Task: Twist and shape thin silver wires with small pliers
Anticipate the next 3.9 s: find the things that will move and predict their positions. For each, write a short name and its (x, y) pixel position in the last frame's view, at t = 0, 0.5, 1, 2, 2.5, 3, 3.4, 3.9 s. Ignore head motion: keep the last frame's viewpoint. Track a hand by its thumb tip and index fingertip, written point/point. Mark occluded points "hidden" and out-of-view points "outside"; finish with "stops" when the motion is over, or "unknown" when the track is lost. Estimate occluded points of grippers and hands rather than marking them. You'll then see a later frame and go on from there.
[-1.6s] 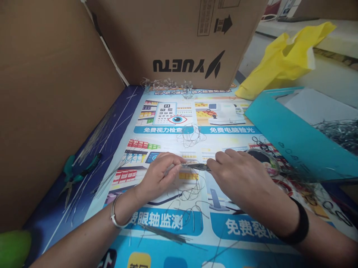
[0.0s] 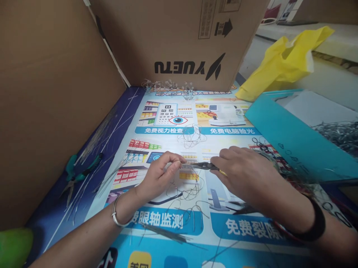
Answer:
right hand: (215, 168)/(217, 169) (213, 167)/(213, 169) (209, 169)/(211, 168) (208, 171)/(211, 171) (209, 170)/(210, 171) (210, 170)/(210, 171) (213, 169)/(210, 172) (208, 167)/(212, 170)

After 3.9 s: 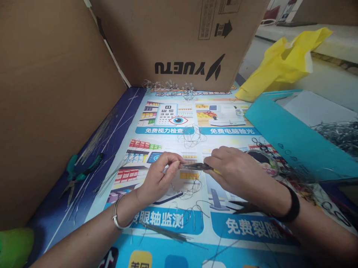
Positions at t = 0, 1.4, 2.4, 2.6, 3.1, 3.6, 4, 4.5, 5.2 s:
small yellow-handled pliers: (201, 166) (201, 170) (201, 170) (201, 170) (207, 160) (205, 162) (206, 166) (204, 161) (197, 166)
bent thin silver wire piece: (185, 177) (185, 180) (185, 180) (185, 180) (182, 177) (182, 178) (182, 179) (178, 172) (179, 174)
left hand: (177, 162)/(182, 164) (179, 165)/(184, 166) (178, 165)/(184, 167) (178, 165)/(184, 166) (175, 162)/(179, 164) (174, 164)/(176, 168) (176, 162)/(178, 165) (174, 155)/(175, 157) (176, 157)/(176, 162)
right hand: (209, 167)/(212, 170) (207, 171)/(210, 172) (208, 171)/(211, 172) (208, 171)/(211, 172) (213, 161)/(214, 162) (213, 162)/(215, 165) (213, 165)/(215, 168) (210, 162)/(210, 162) (206, 165)/(206, 168)

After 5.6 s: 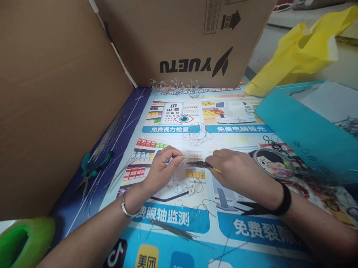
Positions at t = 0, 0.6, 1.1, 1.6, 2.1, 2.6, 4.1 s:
left hand: (182, 156)/(181, 162) (173, 155)/(177, 156) (176, 160)/(179, 160) (179, 161)/(178, 163) (177, 161)/(178, 165) (176, 157)/(178, 162) (176, 162)/(177, 166)
right hand: (213, 165)/(212, 167) (212, 162)/(211, 162) stops

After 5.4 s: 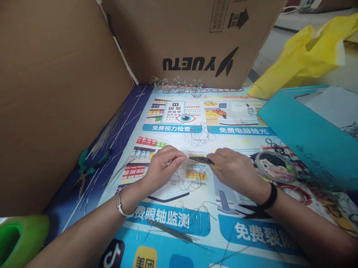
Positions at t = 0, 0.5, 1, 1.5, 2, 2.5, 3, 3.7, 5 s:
small yellow-handled pliers: (206, 160) (206, 158) (204, 160) (204, 162) (206, 157) (224, 180) (224, 197) (225, 208) (200, 156)
bent thin silver wire piece: (189, 172) (189, 171) (185, 173) (183, 174) (183, 171) (180, 165) (181, 169) (178, 169) (183, 176)
left hand: (185, 157)/(187, 160) (183, 157)/(187, 159) (183, 157)/(189, 158) (184, 158)/(189, 159) (181, 154)/(184, 156) (173, 151)/(174, 148) (173, 154)/(174, 150) (175, 153)/(176, 151) (182, 158)/(182, 159)
right hand: (212, 162)/(211, 161) (212, 159)/(212, 160) (214, 158)/(213, 160) (212, 162)/(211, 163) (211, 160)/(211, 159) (225, 185)/(234, 182) (230, 202)/(238, 202) (244, 212)/(236, 209) (212, 160)/(208, 155)

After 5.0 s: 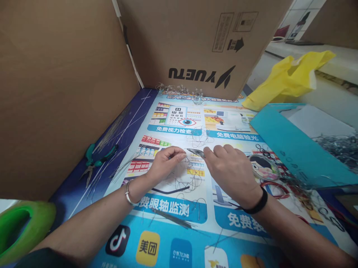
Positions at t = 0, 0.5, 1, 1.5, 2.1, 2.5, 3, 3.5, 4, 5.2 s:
small yellow-handled pliers: (201, 153) (210, 151) (200, 151) (200, 151) (202, 159) (203, 159) (203, 159) (203, 158) (204, 158) (193, 168)
bent thin silver wire piece: (186, 170) (187, 168) (187, 166) (187, 164) (186, 166) (186, 165) (186, 164) (185, 163) (184, 163) (180, 164)
left hand: (186, 154)/(185, 156) (184, 154)/(184, 159) (184, 154)/(183, 159) (184, 154)/(183, 157) (183, 154)/(188, 153) (182, 151)/(186, 151) (181, 149)/(185, 151) (180, 148)/(184, 151) (180, 147)/(183, 152) (178, 149)/(180, 148)
right hand: (211, 157)/(208, 154) (211, 155)/(215, 155) (208, 152)/(208, 156) (204, 153)/(207, 156) (198, 166)/(197, 171) (200, 166)/(199, 172) (200, 166)/(201, 172) (201, 165)/(200, 171) (201, 165)/(201, 171) (193, 170)/(194, 189)

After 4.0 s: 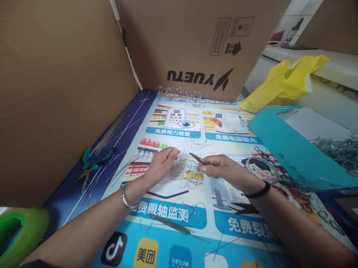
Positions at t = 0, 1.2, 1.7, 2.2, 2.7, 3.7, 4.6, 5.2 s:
small yellow-handled pliers: (202, 162) (192, 171) (189, 172) (190, 172) (190, 172) (190, 176) (189, 178) (192, 173)
bent thin silver wire piece: (183, 166) (179, 168) (180, 170) (181, 170) (181, 170) (179, 173) (179, 173) (182, 172)
left hand: (178, 150)/(181, 155) (176, 152)/(179, 151) (179, 155)/(180, 156) (181, 157)/(180, 159) (180, 156)/(181, 159) (179, 157)/(178, 163) (180, 157)/(186, 159) (178, 156)/(184, 157)
right hand: (200, 168)/(200, 174) (192, 174)/(193, 193) (188, 177)/(192, 192) (189, 176)/(192, 192) (190, 176)/(192, 192) (189, 181)/(200, 195) (189, 183)/(195, 197) (192, 176)/(196, 194)

